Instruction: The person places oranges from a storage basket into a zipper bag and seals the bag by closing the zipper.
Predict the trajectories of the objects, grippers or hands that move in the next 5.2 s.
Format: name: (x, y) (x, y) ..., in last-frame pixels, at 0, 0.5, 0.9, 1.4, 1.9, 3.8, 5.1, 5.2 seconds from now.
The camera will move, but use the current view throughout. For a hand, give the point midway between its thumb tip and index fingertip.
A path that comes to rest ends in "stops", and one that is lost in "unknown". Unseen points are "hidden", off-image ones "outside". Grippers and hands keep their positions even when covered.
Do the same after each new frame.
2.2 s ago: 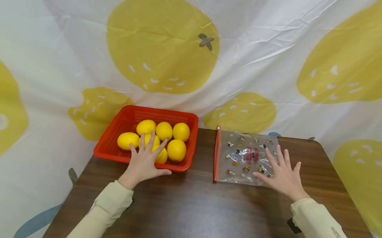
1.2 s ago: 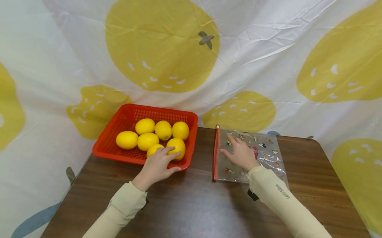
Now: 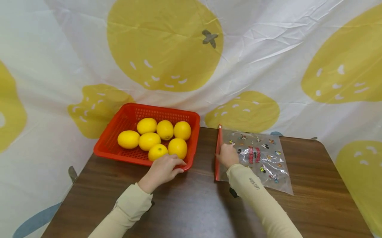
clear printed zipper bag with red zip: (252, 157) (253, 158) (253, 159) (255, 159) (254, 158) (247, 151) (244, 160) (243, 159)
left hand: (187, 166) (187, 166) (187, 166) (187, 166) (188, 165) (216, 143) (185, 143) (177, 143)
right hand: (219, 152) (222, 153) (224, 152) (231, 148) (236, 148) (265, 139) (243, 145) (242, 145)

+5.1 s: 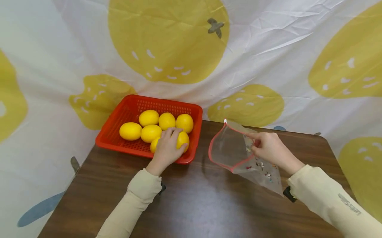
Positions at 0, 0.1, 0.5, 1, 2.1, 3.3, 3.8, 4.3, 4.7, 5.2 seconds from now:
clear printed zipper bag with red zip: (248, 153) (247, 153) (248, 152) (248, 152) (249, 153) (250, 153) (250, 154) (249, 154) (249, 154) (252, 145)
yellow citrus fruit: (156, 145) (157, 146) (161, 146) (161, 146) (162, 141) (214, 145) (219, 150) (219, 150) (228, 154) (264, 147)
left hand: (188, 136) (179, 136) (170, 140) (169, 142) (169, 137) (214, 140) (220, 145) (221, 145) (223, 142) (210, 134)
right hand: (248, 138) (246, 138) (246, 138) (244, 138) (246, 138) (246, 138) (246, 137) (249, 143) (246, 139) (255, 127)

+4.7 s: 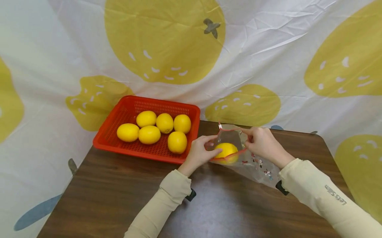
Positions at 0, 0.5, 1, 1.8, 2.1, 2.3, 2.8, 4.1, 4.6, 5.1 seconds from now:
clear printed zipper bag with red zip: (246, 153) (249, 144) stops
yellow citrus fruit: (226, 153) (261, 146) (262, 153) stops
yellow citrus fruit: (177, 142) (177, 142) (178, 142) (178, 141) (178, 142) (178, 142) (177, 143) (177, 145) (178, 139) (175, 129)
left hand: (220, 141) (208, 134) (185, 131) (184, 138) (185, 139) (184, 140) (183, 140) (184, 143) (183, 138) (179, 129)
right hand: (244, 139) (252, 126) (254, 127) (253, 128) (253, 128) (253, 129) (252, 129) stops

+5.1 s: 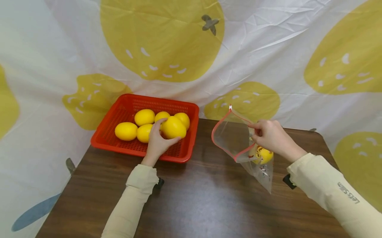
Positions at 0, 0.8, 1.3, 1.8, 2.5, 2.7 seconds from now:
yellow citrus fruit: (173, 128) (217, 129) (220, 139) (227, 148) (243, 152) (242, 152)
left hand: (178, 128) (215, 128) (221, 136) (223, 138) (192, 128) (182, 126)
right hand: (250, 130) (249, 130) (249, 128) (248, 127) (255, 123) (254, 123)

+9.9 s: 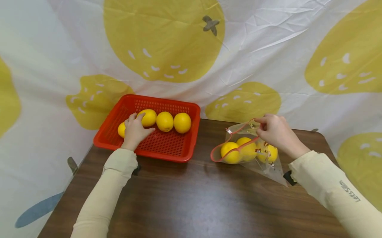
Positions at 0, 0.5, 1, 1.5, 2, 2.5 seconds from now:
yellow citrus fruit: (126, 130) (131, 129) (131, 129) (132, 131) (133, 132) (138, 126)
left hand: (154, 121) (140, 123) (141, 125) (141, 127) (142, 127) (147, 121)

